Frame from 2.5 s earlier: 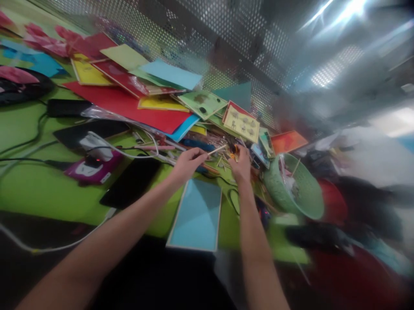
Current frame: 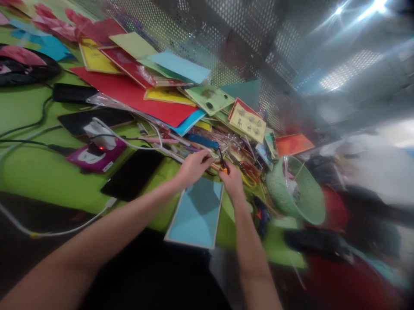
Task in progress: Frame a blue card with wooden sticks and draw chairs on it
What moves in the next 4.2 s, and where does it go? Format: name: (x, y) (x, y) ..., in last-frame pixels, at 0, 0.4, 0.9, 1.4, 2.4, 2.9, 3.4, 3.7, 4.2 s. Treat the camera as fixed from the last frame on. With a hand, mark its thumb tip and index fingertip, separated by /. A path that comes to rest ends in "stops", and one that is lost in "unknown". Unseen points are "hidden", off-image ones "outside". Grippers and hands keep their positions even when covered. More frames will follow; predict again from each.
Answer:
thin wooden stick: (214, 157) (214, 154) (219, 170) (207, 178) (211, 181) (222, 161) (212, 177) (199, 202) (200, 210)
orange-handled cutters: (224, 165) (233, 154) (236, 164) stops
blue hot glue gun: (261, 214) (261, 214) (261, 214) (261, 214) (261, 214) (261, 214) (267, 212) (274, 217) (263, 204)
left hand: (214, 157)/(209, 163) (208, 157)/(213, 156) (210, 170)/(219, 162) (200, 165)/(200, 165) (195, 174)/(196, 175) (206, 161)/(204, 159) (195, 178)/(195, 177) (186, 196)/(186, 197) (185, 202)/(186, 205)
right hand: (220, 170)/(215, 162) (230, 157)/(237, 148) (220, 172)/(218, 171) (220, 182)/(218, 184) (224, 182)/(223, 184) (274, 207)/(274, 204) (270, 220)/(273, 220) (270, 227)/(268, 222) (260, 214)/(249, 207)

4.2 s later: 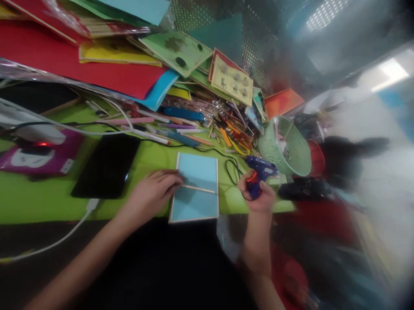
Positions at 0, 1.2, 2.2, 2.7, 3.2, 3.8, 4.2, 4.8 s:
blue hot glue gun: (259, 170) (207, 156) (208, 156) (207, 156) (207, 156) (210, 157) stops
right hand: (257, 180)/(245, 176) (201, 166)/(205, 168) (203, 167)/(206, 170) (202, 168)/(206, 171) (202, 167)/(206, 170) (205, 168)/(208, 171) (207, 169)/(208, 169) (206, 169)/(210, 172)

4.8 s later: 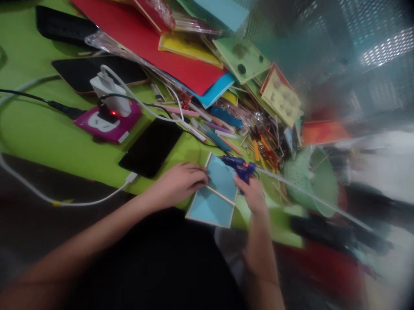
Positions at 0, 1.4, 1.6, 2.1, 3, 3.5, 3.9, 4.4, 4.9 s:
thin wooden stick: (219, 194) (220, 195) (219, 194) (220, 194) (220, 194) (220, 193) (233, 166) (254, 180) (250, 170)
blue hot glue gun: (241, 166) (240, 167) (245, 169) (244, 169) (242, 168) (244, 167) (256, 164) (263, 163) (254, 158)
long translucent glue stick: (314, 197) (318, 201) (319, 203) (313, 194) (313, 200) (312, 200) (290, 195) (294, 217) (307, 257)
left hand: (205, 182)/(205, 186) (205, 182)/(206, 186) (205, 183)/(206, 187) (205, 183)/(206, 186) (205, 183)/(206, 186) (205, 182)/(205, 185) (227, 178)/(225, 180) (255, 191)/(251, 184) (247, 186)/(238, 185)
right hand: (233, 177)/(234, 180) (233, 177)/(234, 180) (237, 179)/(236, 180) (237, 178)/(235, 179) (235, 178)/(236, 181) (236, 177)/(235, 178) (250, 174)/(241, 168) (264, 185)/(258, 169) (282, 194)/(279, 191)

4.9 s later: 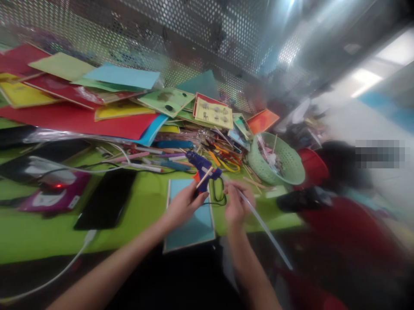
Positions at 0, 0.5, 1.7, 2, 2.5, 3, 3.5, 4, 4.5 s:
thin wooden stick: (204, 177) (206, 179) (211, 193) (200, 198) (186, 205) stops
blue hot glue gun: (203, 167) (203, 168) (208, 186) (203, 185) (197, 184) (196, 185) (195, 184) (198, 184) (204, 184)
long translucent glue stick: (266, 228) (271, 226) (248, 205) (250, 213) (252, 189) (250, 187) (250, 188) (253, 190) (258, 191)
left hand: (206, 193)/(201, 195) (206, 195)/(201, 196) (202, 213)/(204, 212) (188, 215)/(188, 219) (173, 218)/(177, 218) (173, 217)/(175, 217) stops
right hand: (230, 185)/(230, 184) (230, 184)/(230, 183) (202, 197)/(198, 195) (198, 194)/(196, 196) (192, 190)/(193, 195) (191, 192)/(195, 200) (190, 192)/(195, 199) (192, 192)/(198, 199) (199, 192)/(203, 200)

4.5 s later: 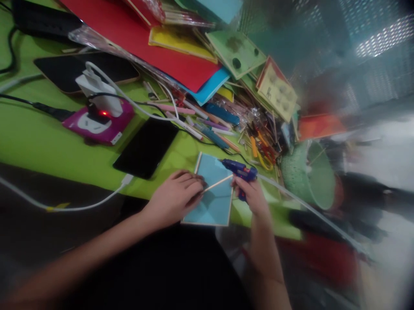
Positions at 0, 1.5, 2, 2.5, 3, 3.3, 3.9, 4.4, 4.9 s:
blue hot glue gun: (241, 171) (237, 170) (243, 171) (244, 172) (245, 172) (246, 173) (247, 174) (252, 175) (248, 174)
long translucent glue stick: (310, 209) (311, 211) (316, 214) (316, 214) (318, 215) (316, 216) (321, 221) stops
right hand: (234, 177)/(232, 185) (230, 175)/(230, 185) (237, 177)/(236, 187) (238, 178)/(238, 188) (239, 179)/(239, 188) (241, 179)/(240, 190) (241, 180)/(241, 190) (246, 181)/(245, 191) (242, 180)/(243, 191)

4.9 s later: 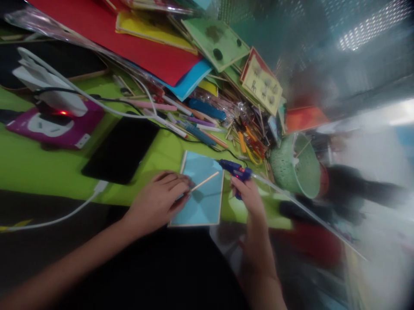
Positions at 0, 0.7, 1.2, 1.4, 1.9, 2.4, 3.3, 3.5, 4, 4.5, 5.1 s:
thin wooden stick: (204, 181) (204, 181) (204, 181) (204, 181) (204, 181) (203, 181) (204, 181) (203, 181) (203, 180) (202, 179) (226, 179)
blue hot glue gun: (237, 171) (240, 172) (243, 173) (242, 173) (242, 174) (243, 174) (238, 173) (242, 174) (247, 175) (271, 186) (274, 199)
long translucent glue stick: (309, 212) (314, 218) (325, 230) (328, 243) (320, 228) (320, 228) (310, 225) (313, 225) (315, 225) (307, 235) hidden
left hand: (189, 193)/(190, 194) (189, 194)/(190, 194) (189, 195)/(189, 194) (189, 195)/(189, 194) (189, 194)/(188, 194) (189, 194)/(189, 194) (189, 194)/(189, 195) (188, 194)/(189, 195) (187, 194)/(187, 196) (190, 193)/(190, 193) (207, 183)/(202, 185)
right hand: (231, 177)/(232, 187) (234, 178)/(234, 189) (237, 179)/(239, 191) (235, 179)/(237, 190) (236, 179)/(237, 190) (237, 179)/(238, 190) (232, 178)/(233, 188) (236, 180)/(237, 189) (240, 179)/(238, 186) (272, 184)/(262, 193) (255, 195)/(258, 185)

